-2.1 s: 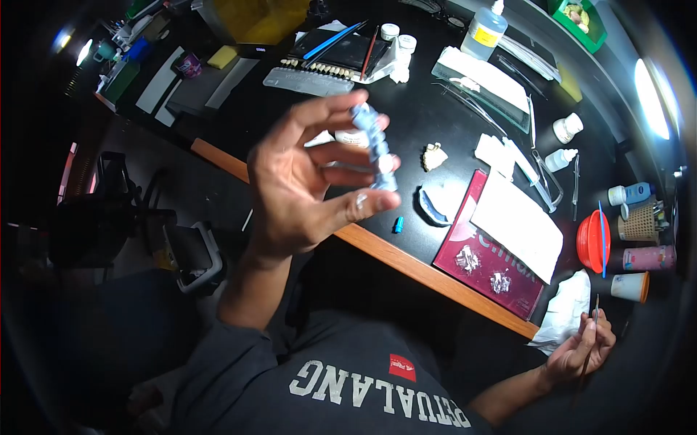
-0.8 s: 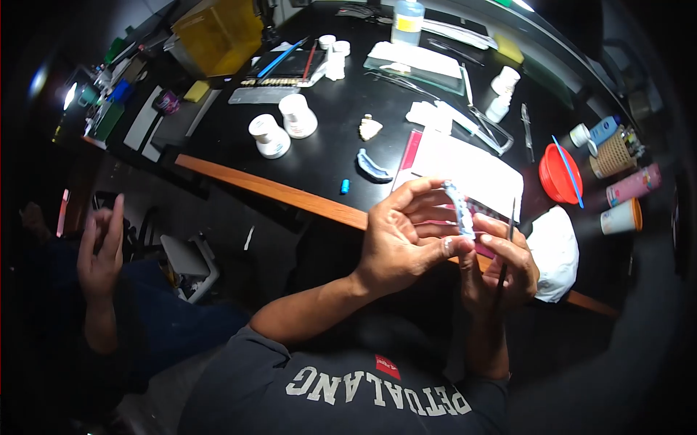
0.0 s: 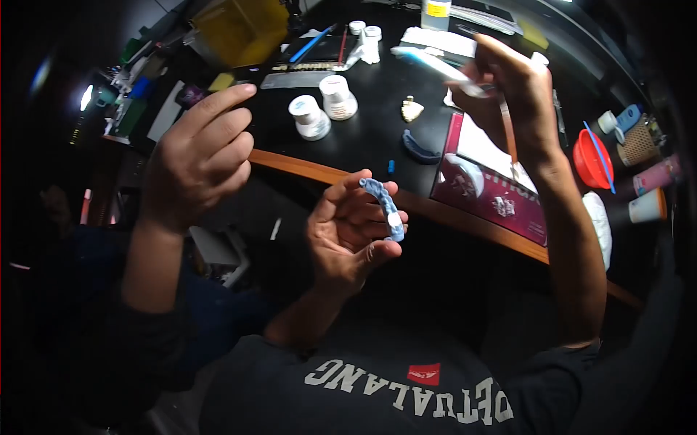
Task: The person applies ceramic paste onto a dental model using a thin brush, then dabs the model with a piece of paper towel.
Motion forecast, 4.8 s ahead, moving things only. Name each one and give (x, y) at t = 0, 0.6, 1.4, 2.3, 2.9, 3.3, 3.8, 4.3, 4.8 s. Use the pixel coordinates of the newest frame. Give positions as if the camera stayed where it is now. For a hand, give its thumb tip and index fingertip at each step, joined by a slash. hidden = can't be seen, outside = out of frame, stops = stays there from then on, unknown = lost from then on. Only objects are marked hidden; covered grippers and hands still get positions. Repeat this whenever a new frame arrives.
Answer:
blue dental model with white teeth: (388, 207) (344, 235) (424, 178) (353, 149) (366, 147) (438, 166) (455, 158) (459, 157) (447, 153)
thin brush with reddish-brown handle: (507, 128) (313, 166) (631, 174) hidden hidden hidden (604, 194) (520, 199) (532, 184)
white pen-like tool with blue tip: (438, 66) (252, 103) hidden hidden hidden hidden hidden hidden hidden
left hand: (392, 254)/(360, 169) (352, 273)/(312, 197) (435, 223)/(389, 133) (363, 184)/(327, 117) (377, 173)/(338, 115) (449, 198)/(419, 132) (468, 184)/(441, 127) (465, 185)/(440, 131) (457, 187)/(442, 119)
right hand: (453, 87)/(473, 71) (253, 119)/(275, 93) (607, 169)/(609, 172) (667, 252)/(668, 256) (658, 240)/(660, 243) unknown

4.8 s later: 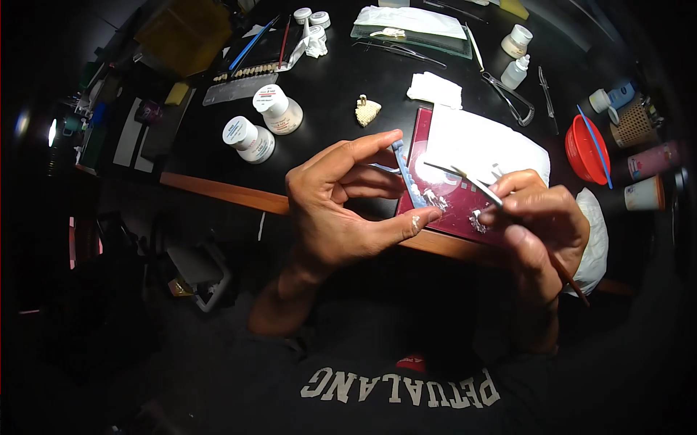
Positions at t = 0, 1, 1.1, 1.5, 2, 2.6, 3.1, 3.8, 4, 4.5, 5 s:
blue dental model with white teeth: (407, 175) (416, 219) (414, 220) (412, 221) (412, 220) (411, 221) (410, 223) (408, 223) stops
thin brush with reddish-brown handle: (518, 220) (500, 248) (498, 248) (497, 248) (495, 249) (492, 252) (491, 250) (489, 252) (489, 253) (488, 254) (483, 256)
left hand: (422, 216)/(398, 131) (409, 246)/(439, 179) (407, 249)/(437, 181) (407, 249)/(434, 179) (407, 250)/(431, 179) (404, 250)/(431, 180) (404, 250)/(428, 183) stops
right hand: (510, 235)/(510, 204) (462, 236)/(472, 239) (462, 239)/(475, 239) (459, 238)/(474, 241) (459, 242)/(469, 240) (455, 243)/(470, 244) (458, 242)/(470, 241) (452, 247)/(463, 241) (451, 247)/(462, 244) (455, 249)/(458, 245) (449, 253)/(456, 250)

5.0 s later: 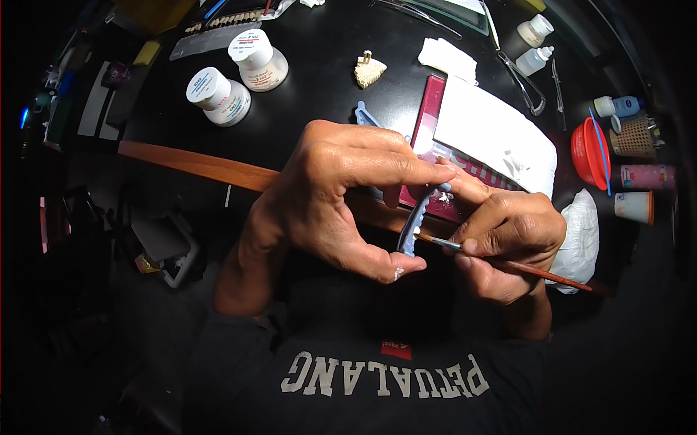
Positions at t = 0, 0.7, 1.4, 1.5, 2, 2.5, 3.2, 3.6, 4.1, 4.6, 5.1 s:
blue dental model with white teeth: (418, 217) (416, 218) (414, 220) (416, 218) (422, 184) (407, 179) (400, 178) (418, 187) (421, 205) (417, 182) (417, 173)
thin brush with reddish-brown handle: (506, 262) (507, 269) (502, 269) (505, 270) (533, 277) (519, 275) (494, 270) (503, 266) (498, 263) (500, 265) (549, 266)
right hand: (466, 253)/(477, 253) (467, 259)/(475, 258) (461, 260)/(468, 259) (469, 260)/(477, 258) (504, 249)/(511, 244) (479, 240)/(492, 232) (449, 227)/(470, 216) (461, 220)/(485, 212) (460, 220)/(483, 213) (464, 231)/(486, 217) (530, 237)/(545, 228)

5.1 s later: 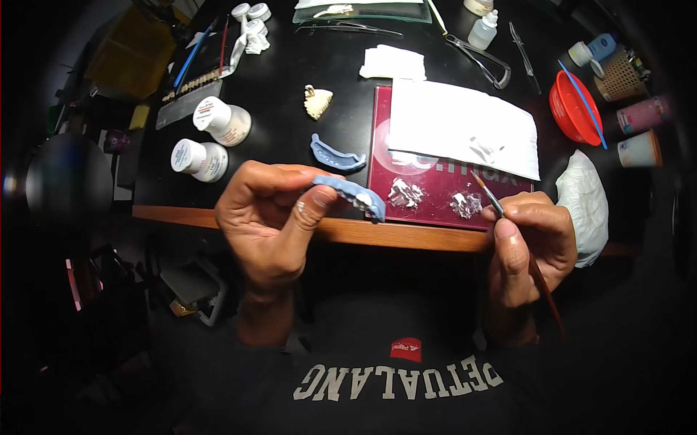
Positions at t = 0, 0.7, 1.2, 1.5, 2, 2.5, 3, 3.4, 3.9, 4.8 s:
blue dental model with white teeth: (354, 194) (344, 185) (344, 189) (345, 190) (346, 188) (344, 188) (345, 200) (342, 204) stops
thin brush with reddish-brown handle: (525, 252) (506, 257) (460, 246) (459, 244) (461, 245) (460, 248) (461, 246) (437, 247) (429, 248) (431, 252)
left hand: (328, 193)/(303, 182) (321, 179)/(300, 165) (325, 184)/(299, 170) (324, 185)/(299, 171) (326, 184)/(302, 171) (325, 185)/(302, 170) (321, 186)/(315, 173) (317, 179)/(319, 169) stops
right hand: (498, 225)/(511, 213) (481, 234)/(490, 229) (435, 222)/(432, 213) (437, 221)/(436, 214) (438, 222)/(440, 217) (441, 225)/(438, 219) (427, 234)/(430, 218) (402, 234)/(401, 222) (393, 237)/(397, 224) (395, 240)/(396, 229)

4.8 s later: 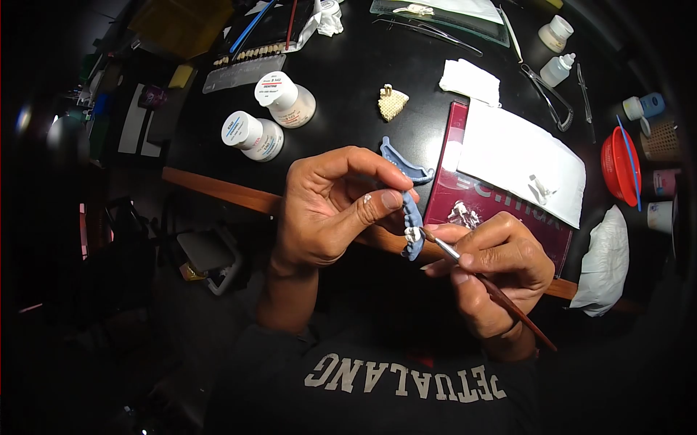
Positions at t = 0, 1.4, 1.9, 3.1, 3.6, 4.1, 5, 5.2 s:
thin brush with reddish-brown handle: (488, 287) (654, 200) (637, 293) (497, 286) (492, 286) stops
right hand: (455, 267)/(464, 259) (639, 184)/(639, 185) (629, 266)/(631, 266) (465, 264)/(475, 256) (456, 264)/(472, 259) stops

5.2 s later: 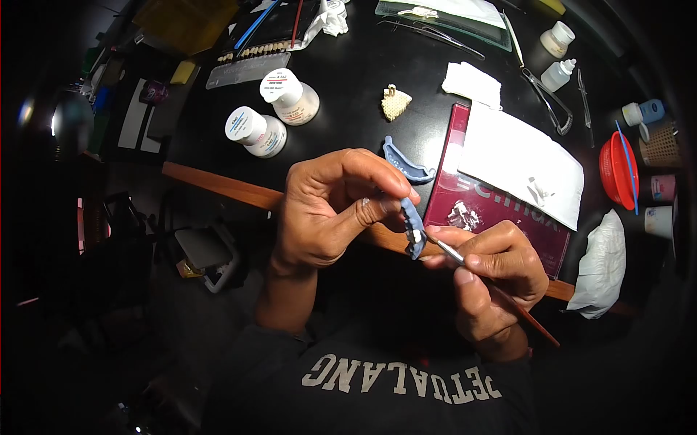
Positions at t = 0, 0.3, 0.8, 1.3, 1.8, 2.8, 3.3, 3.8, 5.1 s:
left hand: (395, 203)/(392, 190) (395, 203)/(392, 190) (401, 201)/(404, 189) (403, 203)/(403, 189) (400, 200)/(396, 187) (397, 199)/(390, 186) (396, 197)/(389, 184) (397, 196)/(389, 185) (400, 245)/(395, 238)

